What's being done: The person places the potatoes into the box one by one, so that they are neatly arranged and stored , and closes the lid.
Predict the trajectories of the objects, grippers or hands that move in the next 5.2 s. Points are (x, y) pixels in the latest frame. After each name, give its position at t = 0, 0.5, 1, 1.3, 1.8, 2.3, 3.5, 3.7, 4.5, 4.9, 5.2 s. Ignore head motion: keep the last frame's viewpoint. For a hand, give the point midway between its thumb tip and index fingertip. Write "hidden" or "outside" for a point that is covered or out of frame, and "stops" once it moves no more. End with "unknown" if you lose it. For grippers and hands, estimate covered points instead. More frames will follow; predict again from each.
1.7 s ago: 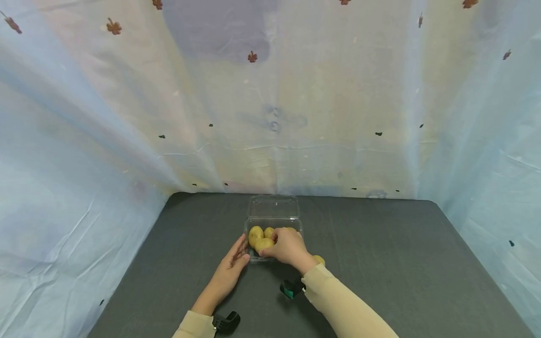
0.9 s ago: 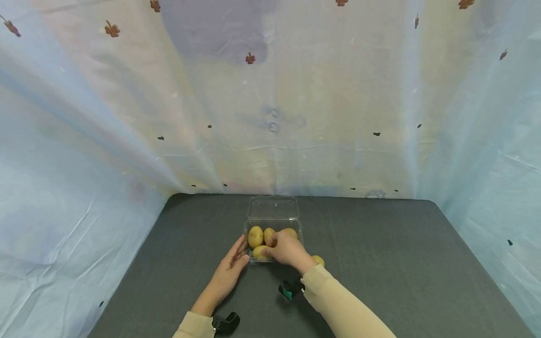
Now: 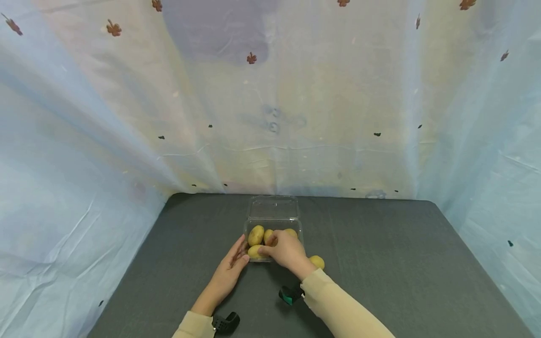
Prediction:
yellow potato: (316, 263) (316, 263) (316, 263) (316, 263) (316, 263) (314, 265) (314, 267) (314, 267) (313, 243) (302, 241) (289, 242)
right hand: (260, 249) (277, 236) (298, 239) (305, 245) (312, 256) (313, 262) (310, 270) (311, 269) (307, 245) (296, 244) (284, 247)

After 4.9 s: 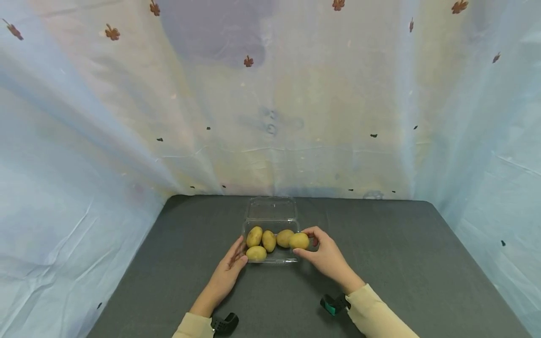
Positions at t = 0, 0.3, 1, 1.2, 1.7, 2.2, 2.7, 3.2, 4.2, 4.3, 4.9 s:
yellow potato: (299, 241) (287, 243) (278, 247) (278, 248) (277, 253) stops
right hand: (293, 244) (282, 247) (271, 250) (272, 252) (277, 256) (276, 250) (278, 254) (289, 237) (296, 229) (294, 228) (292, 222)

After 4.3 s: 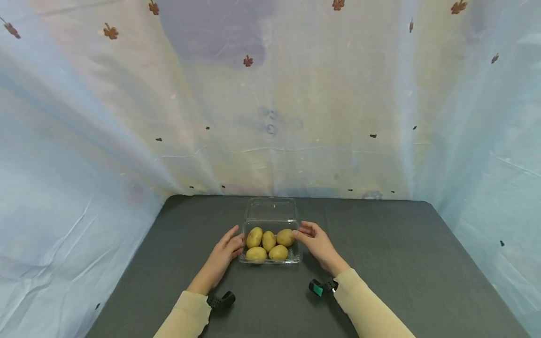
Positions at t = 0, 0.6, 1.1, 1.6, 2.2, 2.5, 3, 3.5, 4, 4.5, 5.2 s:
left hand: (235, 233) (241, 224) unknown
right hand: (294, 228) (292, 222) (292, 221) (293, 221) (293, 222) (293, 222) (293, 222) (300, 220) (298, 223) (297, 230) (297, 239)

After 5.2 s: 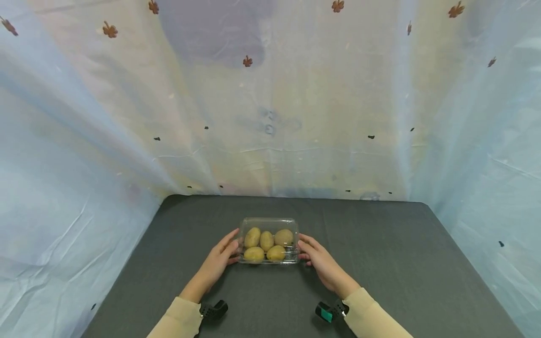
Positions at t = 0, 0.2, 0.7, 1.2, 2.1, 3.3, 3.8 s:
left hand: (234, 237) (234, 240) (236, 245) (236, 247) (236, 250) (237, 260) (237, 260)
right hand: (295, 239) (295, 241) (295, 246) (293, 259) stops

